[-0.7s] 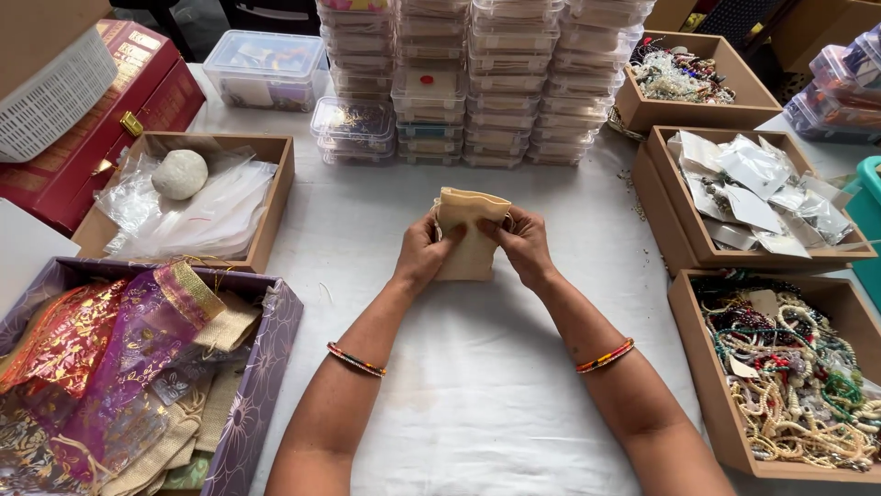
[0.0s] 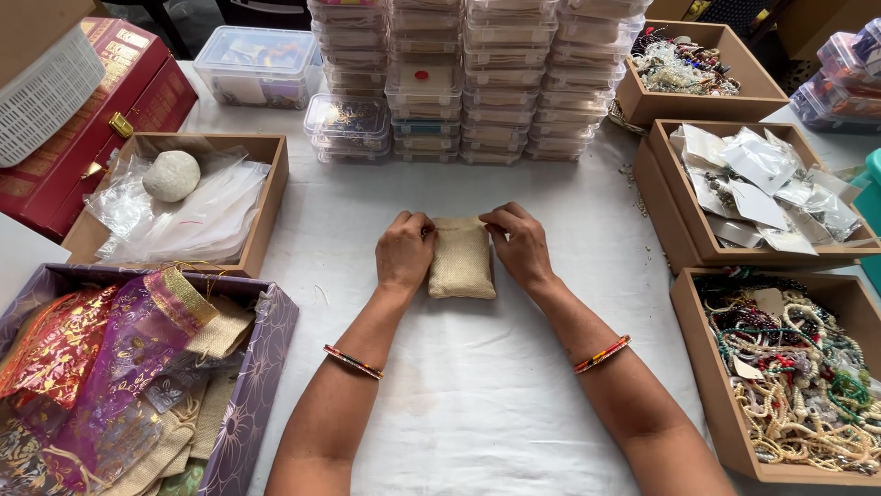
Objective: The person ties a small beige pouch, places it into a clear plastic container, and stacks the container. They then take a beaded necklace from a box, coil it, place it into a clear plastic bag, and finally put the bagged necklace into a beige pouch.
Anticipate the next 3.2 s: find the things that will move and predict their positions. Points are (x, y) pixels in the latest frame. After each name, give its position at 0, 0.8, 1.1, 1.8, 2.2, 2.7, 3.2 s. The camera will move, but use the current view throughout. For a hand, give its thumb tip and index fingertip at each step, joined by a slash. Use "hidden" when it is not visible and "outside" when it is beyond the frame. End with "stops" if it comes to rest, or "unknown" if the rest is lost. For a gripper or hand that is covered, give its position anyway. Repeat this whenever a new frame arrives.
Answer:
left hand: (435, 232)/(430, 227) (442, 237)/(453, 231) (451, 243)/(453, 240) (447, 239)/(449, 240) (451, 241)/(446, 236) (449, 242)/(446, 234) (445, 234)/(450, 219)
right hand: (486, 226)/(482, 218) (477, 239)/(471, 227) (472, 243)/(464, 239) (471, 238)/(464, 227) (468, 242)/(466, 221) (467, 246)/(470, 226) (469, 234)/(471, 226)

